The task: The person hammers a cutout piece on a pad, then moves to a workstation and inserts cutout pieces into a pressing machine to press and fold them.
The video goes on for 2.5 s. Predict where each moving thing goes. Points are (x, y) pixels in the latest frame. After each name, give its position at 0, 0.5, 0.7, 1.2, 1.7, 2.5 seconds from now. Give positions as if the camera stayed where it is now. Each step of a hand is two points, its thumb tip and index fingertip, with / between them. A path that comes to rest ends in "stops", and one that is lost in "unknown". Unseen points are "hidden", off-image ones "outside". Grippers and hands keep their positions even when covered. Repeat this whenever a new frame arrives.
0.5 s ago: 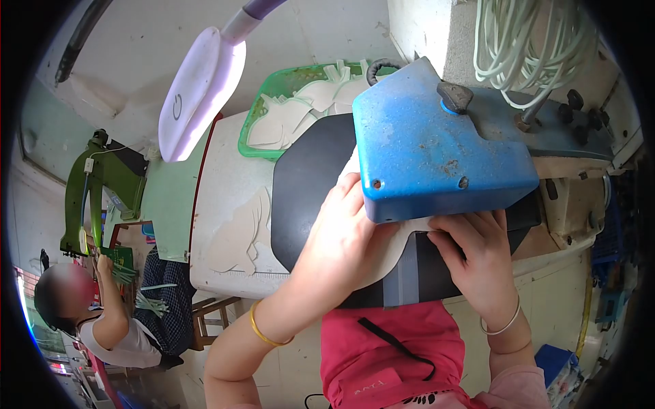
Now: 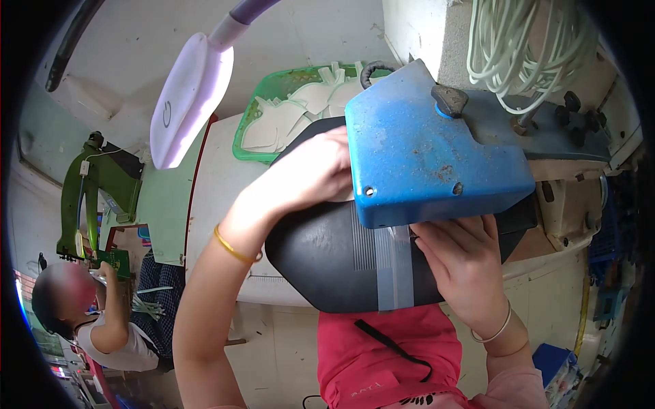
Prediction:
cream cutout piece: (346, 192) (355, 255) (375, 266) (409, 275) (414, 278) (414, 272)
left hand: (365, 183)/(377, 166) (334, 246)/(337, 227) (357, 260)/(367, 215) (392, 278)/(396, 238) (400, 273)/(403, 229) (402, 264)/(402, 222)
right hand: (424, 243)/(419, 227) (420, 284)/(423, 256) (397, 297)/(397, 265) (440, 260)/(450, 232) (432, 243)/(425, 208) (435, 232)/(428, 210)

